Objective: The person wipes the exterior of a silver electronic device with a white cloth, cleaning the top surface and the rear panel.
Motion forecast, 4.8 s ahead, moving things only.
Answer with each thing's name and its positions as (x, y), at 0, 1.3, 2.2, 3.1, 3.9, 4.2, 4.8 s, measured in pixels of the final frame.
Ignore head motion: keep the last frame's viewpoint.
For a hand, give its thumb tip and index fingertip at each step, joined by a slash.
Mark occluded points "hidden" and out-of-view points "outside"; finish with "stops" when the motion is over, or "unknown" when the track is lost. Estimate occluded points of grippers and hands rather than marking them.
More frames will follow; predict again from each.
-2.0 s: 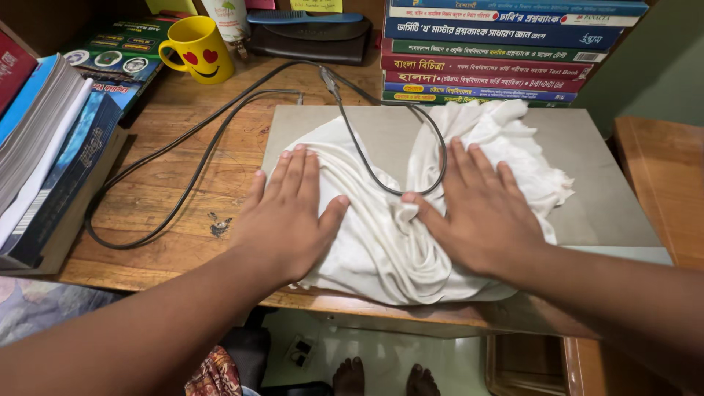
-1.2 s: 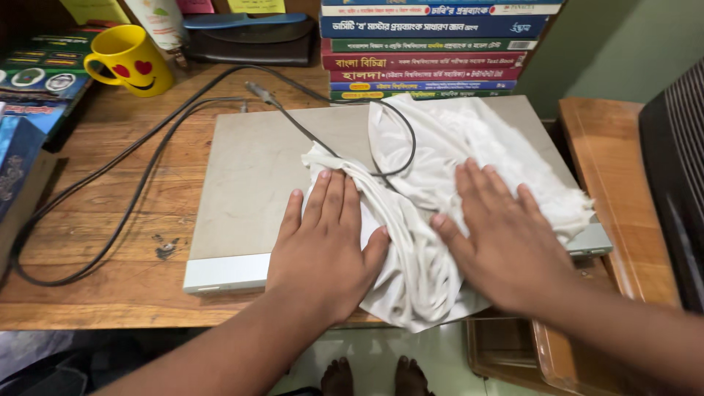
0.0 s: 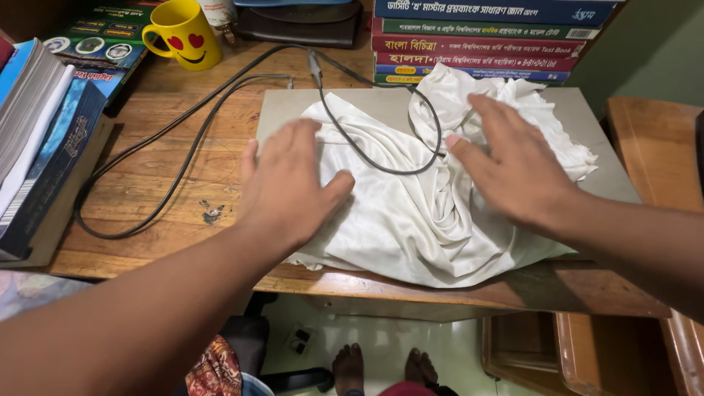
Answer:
white cloth: (435, 192) (415, 177) (416, 180) (418, 182) (361, 188) (358, 179) (348, 181)
black power cord: (225, 97) (240, 78) (238, 82) (246, 89) (266, 80) (249, 70) (225, 92)
left hand: (340, 178)/(313, 132) (257, 86)/(259, 82) (258, 89)/(240, 85) (252, 116)/(275, 78) (299, 82)/(277, 99) (279, 69)/(264, 63) (286, 134)/(267, 97)
right hand: (452, 142)/(478, 94) (437, 166)/(461, 115) (437, 169)/(462, 117) (434, 175)/(455, 117) (351, 220)/(366, 155) (344, 219)/(357, 150) (332, 207)/(344, 139)

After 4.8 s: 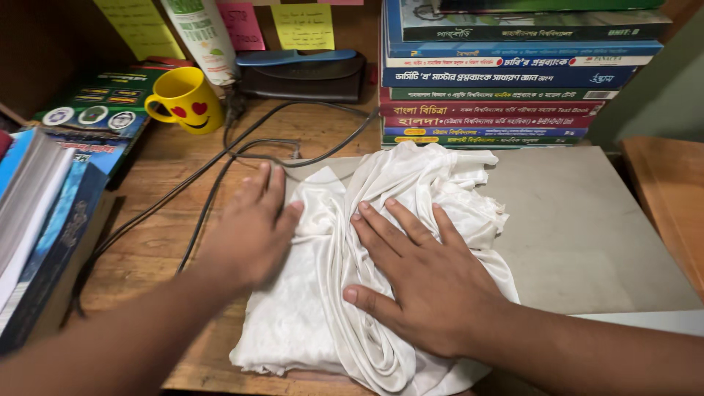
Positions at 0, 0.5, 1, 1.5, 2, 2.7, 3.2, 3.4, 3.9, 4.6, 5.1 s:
white cloth: (365, 262) (358, 266) (367, 263) (358, 248) (362, 224) (433, 256) (440, 251) (440, 239) (442, 212) (509, 249) (529, 254)
left hand: (296, 205)/(275, 164) (377, 300)/(340, 236) (354, 329)/(328, 258) (331, 239)/(307, 188) (340, 207)/(307, 162) (434, 282)/(406, 218) (438, 253)/(412, 196) (434, 235)/(412, 180) (437, 199)/(409, 152) (505, 275)/(479, 215) (529, 278)/(504, 218)
right hand: (349, 294)/(358, 215) (353, 268)/(347, 200) (361, 311)/(371, 244) (350, 239)/(360, 180) (355, 209)/(369, 157) (445, 288)/(447, 223) (449, 258)/(447, 192) (445, 239)/(446, 173) (449, 206)/(453, 147) (517, 282)/(516, 213) (538, 286)/(540, 217)

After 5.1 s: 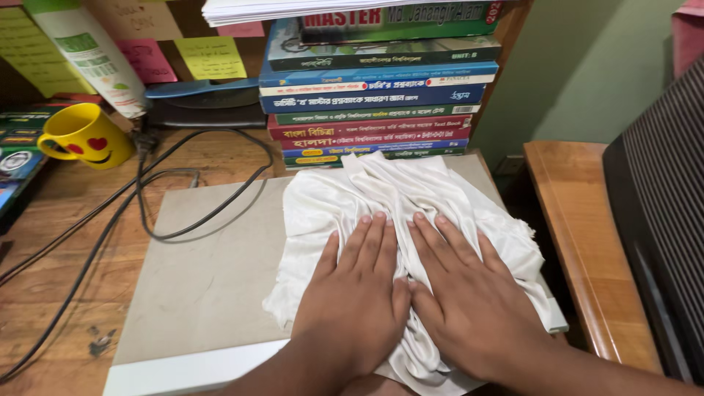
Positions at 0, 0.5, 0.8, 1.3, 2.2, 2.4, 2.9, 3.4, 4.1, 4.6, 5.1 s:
white cloth: (407, 259) (412, 246) (414, 220) (418, 230) (443, 281) (416, 286) (293, 278) (253, 275) (246, 274) (241, 267) (246, 252)
left hand: (405, 282)/(387, 226) (409, 231)/(395, 184) (412, 202)/(396, 162) (419, 206)/(398, 165) (430, 329)/(408, 251) (378, 369)/(365, 271) (255, 387)/(264, 286) (200, 384)/(170, 278) (152, 393)/(153, 336) (150, 237)/(191, 248) (177, 226)/(193, 215)
right hand: (414, 289)/(416, 223) (420, 236)/(423, 179) (424, 204)/(436, 150) (441, 211)/(471, 171) (451, 333)/(485, 269) (415, 354)/(440, 278) (310, 377)/(298, 280) (260, 381)/(238, 292) (221, 382)/(201, 281) (195, 348)/(197, 263) (201, 329)/(202, 248)

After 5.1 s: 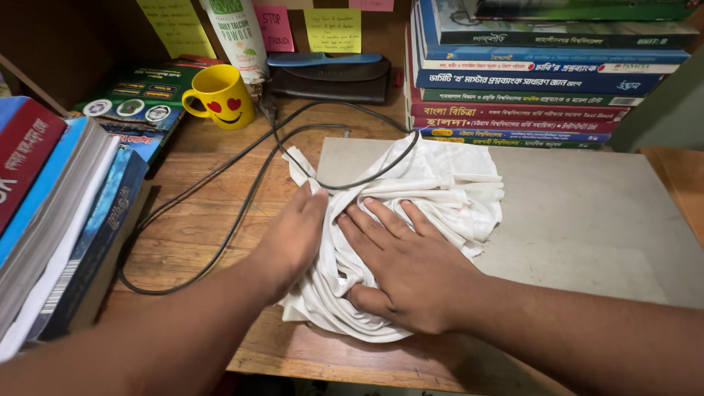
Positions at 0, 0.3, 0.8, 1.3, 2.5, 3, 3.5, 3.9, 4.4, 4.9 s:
white cloth: (385, 225) (385, 231) (397, 261) (494, 256) (521, 277) (523, 262) (544, 272) (515, 253) (522, 249) (538, 257)
left hand: (321, 193)/(320, 185) (315, 242)/(308, 214) (359, 316)/(343, 262) (446, 313)/(415, 245) (446, 297)/(396, 233) (451, 292)/(398, 229) (463, 286)/(414, 221) (470, 285)/(447, 220) (481, 280)/(448, 222) (485, 277)/(453, 219)
right hand: (352, 295)/(347, 217) (358, 284)/(350, 218) (402, 318)/(391, 249) (532, 327)/(529, 250) (534, 305)/(546, 244) (558, 224)/(588, 179) (569, 304)/(594, 242) (503, 292)/(500, 229) (532, 211)/(535, 161) (582, 253)/(601, 196)

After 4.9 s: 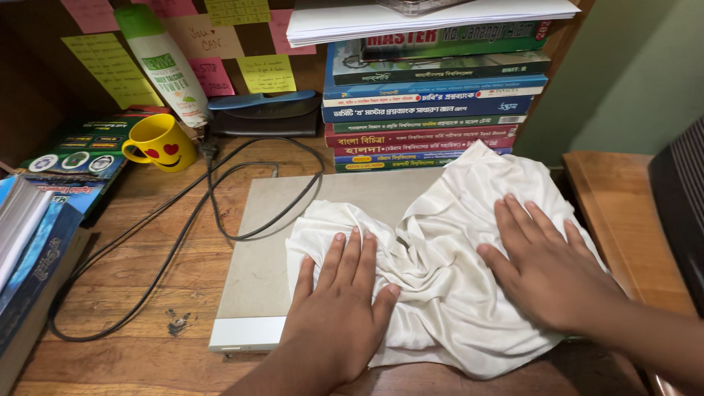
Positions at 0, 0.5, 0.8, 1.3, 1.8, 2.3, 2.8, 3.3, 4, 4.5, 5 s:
white cloth: (445, 262) (469, 268) (472, 258) (472, 254) (473, 264) (464, 255) (468, 258) (468, 268) (467, 290) (458, 309) (403, 320)
left hand: (391, 285)/(366, 233) (427, 270)/(405, 219) (443, 256)/(422, 209) (448, 251)/(427, 203) (447, 252)/(426, 204) (449, 253)/(428, 206) (445, 254)/(423, 207) (447, 253)/(424, 207) (432, 289)/(413, 229) (414, 315)/(407, 247) (309, 312)/(298, 253)
right hand: (487, 254)/(503, 200) (514, 272)/(544, 220) (517, 233)/(550, 193) (533, 233)/(577, 205) (549, 263)/(592, 243) (520, 190)/(553, 189) (521, 211)/(556, 207) (545, 264)/(590, 249) (546, 307)/(647, 332) (471, 313)/(570, 340) (553, 322)/(578, 307)

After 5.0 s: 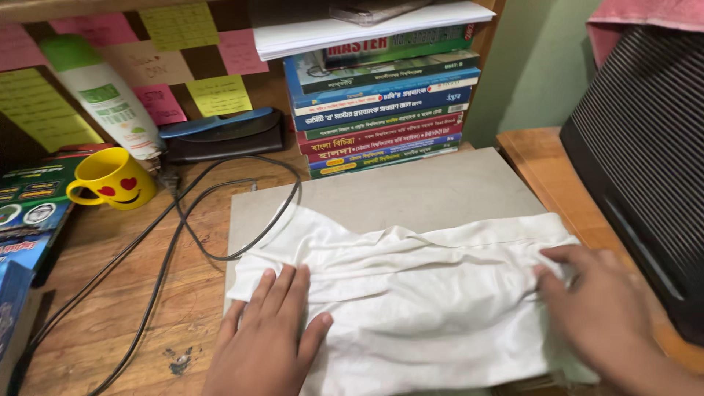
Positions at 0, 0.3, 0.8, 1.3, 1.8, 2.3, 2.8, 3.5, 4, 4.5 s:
white cloth: (412, 303) (426, 303) (416, 288) (413, 265) (445, 243) (455, 230) (595, 154) (579, 123) (441, 53) (409, 121)
silver Sony DVD player: (396, 259) (396, 259) (396, 259) (396, 259) (411, 235) (407, 231) (389, 174) (394, 174) (380, 166) (360, 173)
left hand: (324, 316)/(298, 263) (308, 328)/(266, 281) (327, 310)/(279, 270) (362, 317)/(338, 268) (268, 312)/(218, 292) (238, 292)/(225, 310) (167, 158)/(129, 253) (202, 204)/(129, 165) (208, 212)/(142, 195) (217, 207)/(148, 197)
right hand: (537, 272)/(551, 255) (491, 300)/(517, 248) (440, 293)/(473, 224) (379, 325)/(377, 272) (478, 244)/(491, 192) (523, 215)/(576, 222) (591, 33)/(578, 41) (441, 18)/(441, 31) (380, 86)/(383, 94) (368, 126)/(376, 127)

